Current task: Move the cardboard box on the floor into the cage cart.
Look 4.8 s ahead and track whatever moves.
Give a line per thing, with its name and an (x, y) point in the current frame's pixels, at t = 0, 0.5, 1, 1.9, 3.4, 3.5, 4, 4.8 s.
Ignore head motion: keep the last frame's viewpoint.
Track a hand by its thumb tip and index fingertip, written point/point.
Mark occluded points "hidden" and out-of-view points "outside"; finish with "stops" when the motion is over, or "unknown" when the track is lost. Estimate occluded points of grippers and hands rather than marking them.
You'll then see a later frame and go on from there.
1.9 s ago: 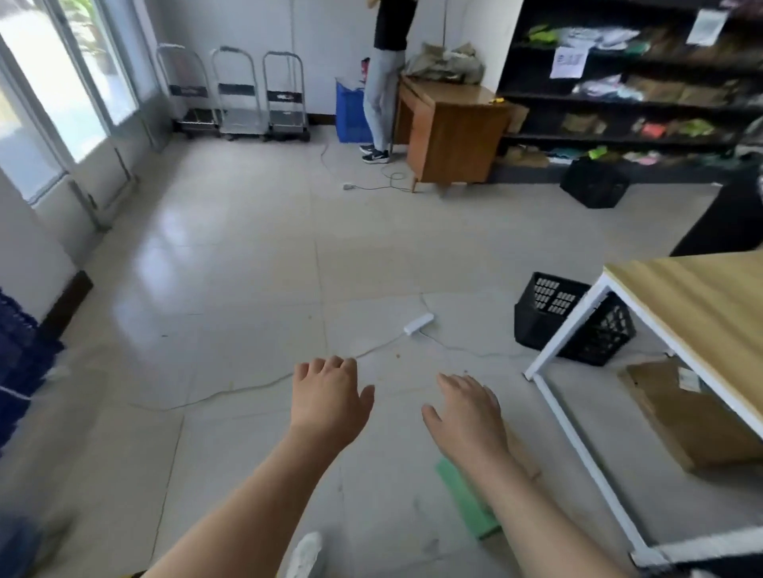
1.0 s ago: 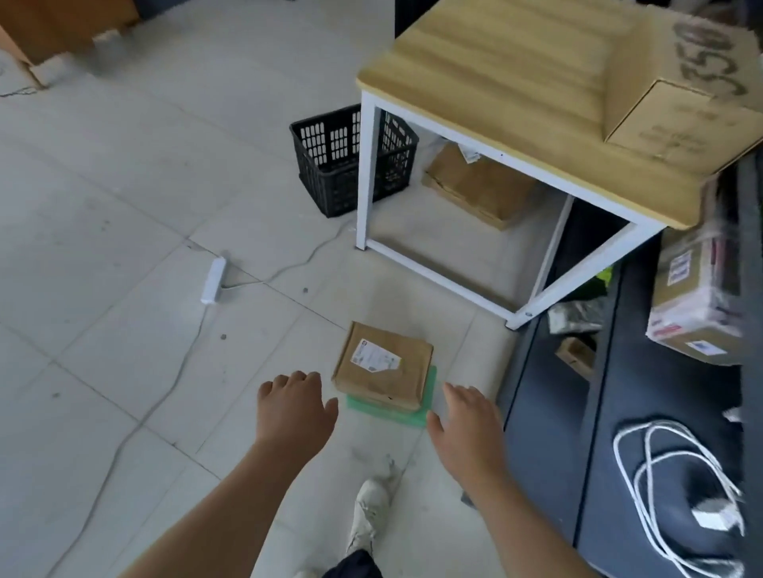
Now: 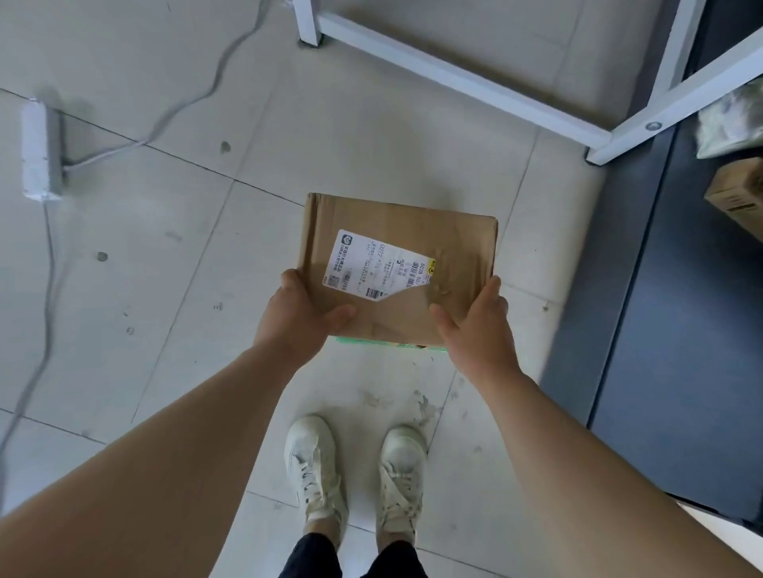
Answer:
small brown cardboard box with white label: (399, 271) (303, 229) hidden hidden hidden hidden hidden hidden
left hand: (350, 307)/(309, 287) (234, 299)/(158, 277) unknown
right hand: (435, 304)/(495, 276) (375, 260)/(477, 187) unknown

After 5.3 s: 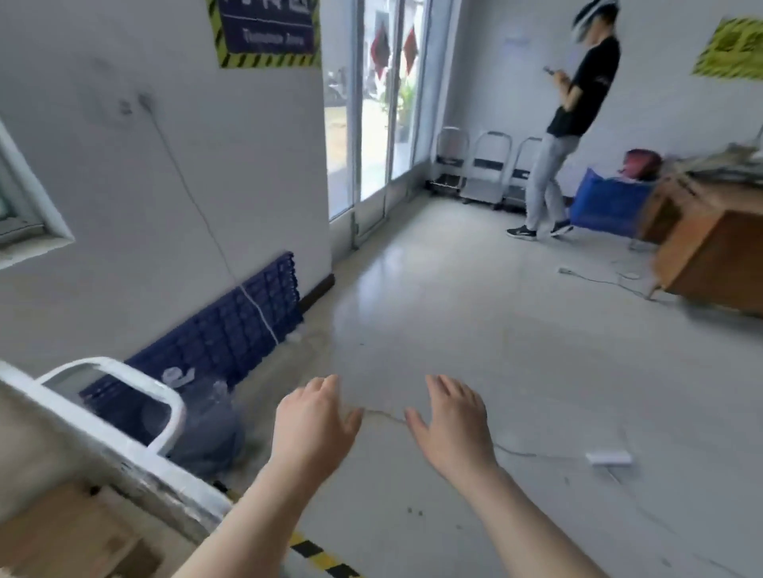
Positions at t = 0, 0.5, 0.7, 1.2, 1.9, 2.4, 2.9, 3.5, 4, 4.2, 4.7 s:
green printed cardboard box: hidden outside outside outside outside outside outside (703, 450) (519, 338) (409, 317) outside
left hand: (363, 397)/(341, 370) (629, 440)/(611, 410) (716, 485)/(699, 459) outside outside outside outside (702, 414)/(654, 383) (514, 326)/(462, 321) (386, 315)/(335, 315) outside
right hand: (406, 425)/(427, 404) (682, 493)/(699, 498) outside outside outside outside outside outside (585, 332)/(616, 309) (460, 304)/(488, 275) outside/(32, 303)

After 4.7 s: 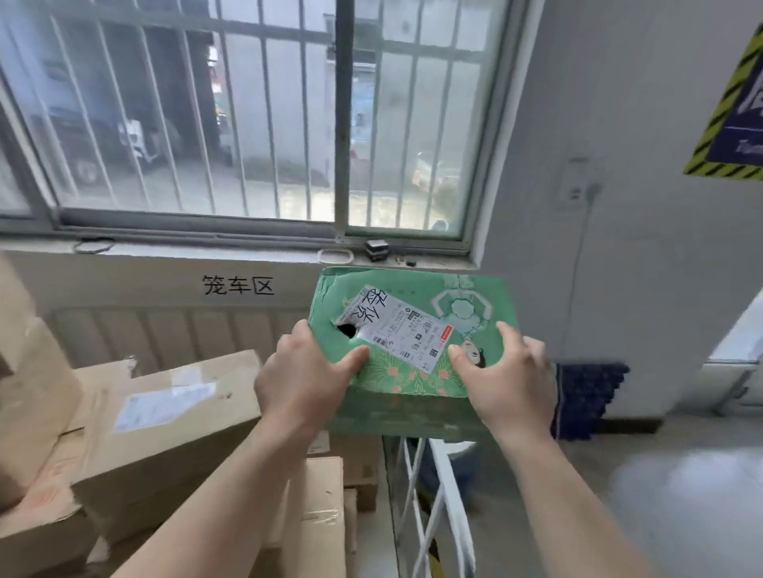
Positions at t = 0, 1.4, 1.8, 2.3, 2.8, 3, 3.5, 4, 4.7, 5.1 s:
green printed cardboard box: (415, 348) (206, 377) (201, 380) (193, 378) (191, 398) stops
long taped SF cardboard box: (12, 310) (12, 310) (12, 310) (12, 310) (12, 310) (12, 310) outside outside (225, 287) (212, 286)
left hand: (367, 341)/(320, 334) (94, 337)/(50, 335) (57, 357)/(32, 331) (78, 367)/(54, 339) outside outside outside outside (8, 202)/(36, 247) outside/(24, 246)
right hand: (452, 345)/(499, 322) (201, 314)/(226, 293) (177, 345)/(210, 314) (196, 347)/(222, 316) outside/(15, 296) outside outside outside/(32, 183) (194, 235)/(258, 260) (140, 224)/(205, 209)

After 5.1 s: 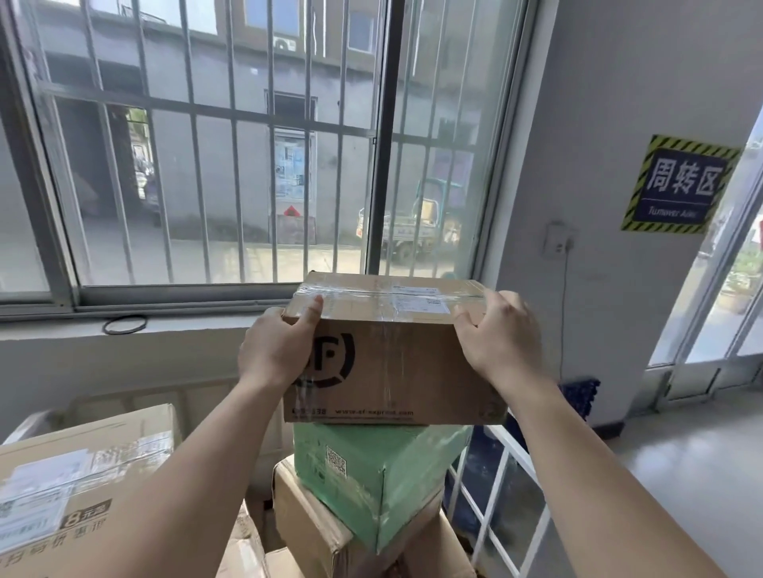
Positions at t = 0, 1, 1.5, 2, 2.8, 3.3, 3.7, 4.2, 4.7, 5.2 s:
long taped SF cardboard box: (393, 348) (303, 348) stops
SF Express F3 cardboard box: (86, 507) (38, 549) (78, 527) (74, 530) (68, 549) (39, 537) (43, 540) (30, 546) (30, 546) (31, 526)
wide cardboard box with red lettering: (244, 551) (244, 551) (244, 551) (244, 551) (244, 551) (244, 551) (244, 551) (244, 551) outside outside
left hand: (316, 292)/(299, 330) outside outside outside outside outside outside outside outside outside
right hand: (459, 304)/(481, 289) (136, 436)/(172, 431) (150, 471)/(175, 476) (147, 478)/(173, 480) (160, 484)/(181, 494) (134, 473)/(155, 485) (162, 486)/(162, 504) (186, 549)/outside outside/(267, 575) outside/(262, 574)

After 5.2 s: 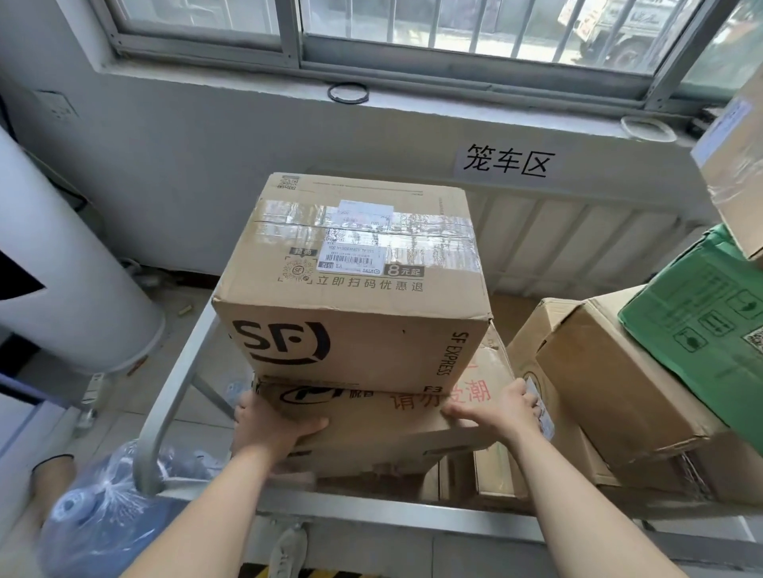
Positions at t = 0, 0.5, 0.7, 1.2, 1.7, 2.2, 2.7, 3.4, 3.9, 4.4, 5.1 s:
SF Express F3 cardboard box: (358, 286) (352, 277) (345, 266) (344, 195) (350, 196) (346, 194) (323, 183) (320, 175) (322, 183) (318, 167) (336, 186)
wide cardboard box with red lettering: (381, 415) (379, 410) (374, 402) (369, 343) (367, 351) (370, 349) (353, 342) (351, 337) (353, 350) stops
left hand: (330, 415)/(272, 394) (323, 405)/(274, 368) (318, 394)/(270, 361) (309, 315)/(278, 291) (315, 312)/(285, 288) (313, 310)/(283, 282) (298, 297)/(265, 276) (245, 239)/(212, 224) (256, 176)/(229, 188) (256, 173)/(239, 191) (239, 201)/(265, 216)
right hand: (441, 403)/(511, 388) (439, 396)/(501, 376) (436, 385)/(497, 365) (420, 321)/(479, 312) (416, 321)/(475, 316) (414, 317)/(476, 312) (398, 306)/(453, 298) (397, 304)/(442, 273) (424, 276)/(419, 279) (406, 193)/(403, 214) (429, 200)/(429, 216)

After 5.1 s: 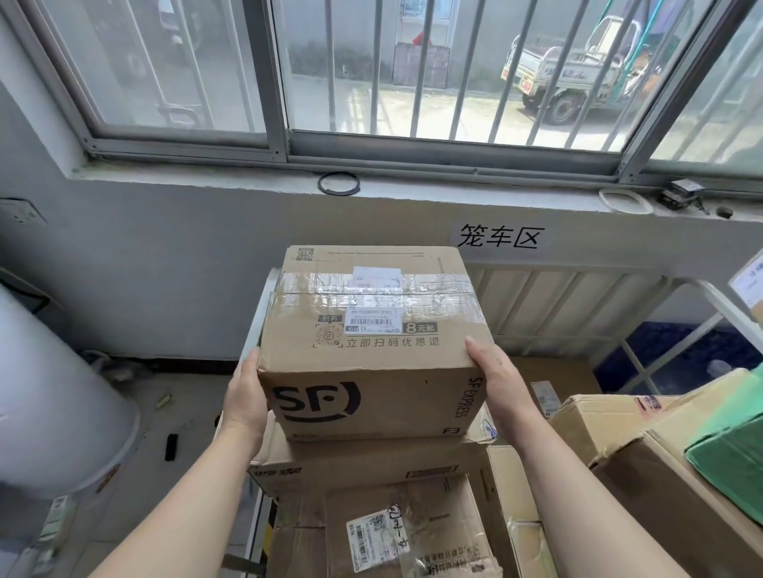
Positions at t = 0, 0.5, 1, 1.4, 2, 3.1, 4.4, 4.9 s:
SF Express F3 cardboard box: (372, 343) (382, 359) (383, 379) (377, 357) (392, 378) outside outside outside
left hand: (252, 346)/(278, 351) (265, 378)/(287, 382) (254, 376)/(292, 378) (248, 363)/(293, 370) (245, 379)/(294, 384) (215, 569)/(300, 569) (333, 570)/(339, 550) (359, 511)/(349, 557)
right hand: (465, 337)/(457, 337) (483, 354)/(473, 353) (482, 348)/(471, 355) (478, 341)/(466, 349) (506, 361)/(487, 366) (665, 523)/(627, 544) (703, 537)/(653, 557) (585, 499)/(593, 516)

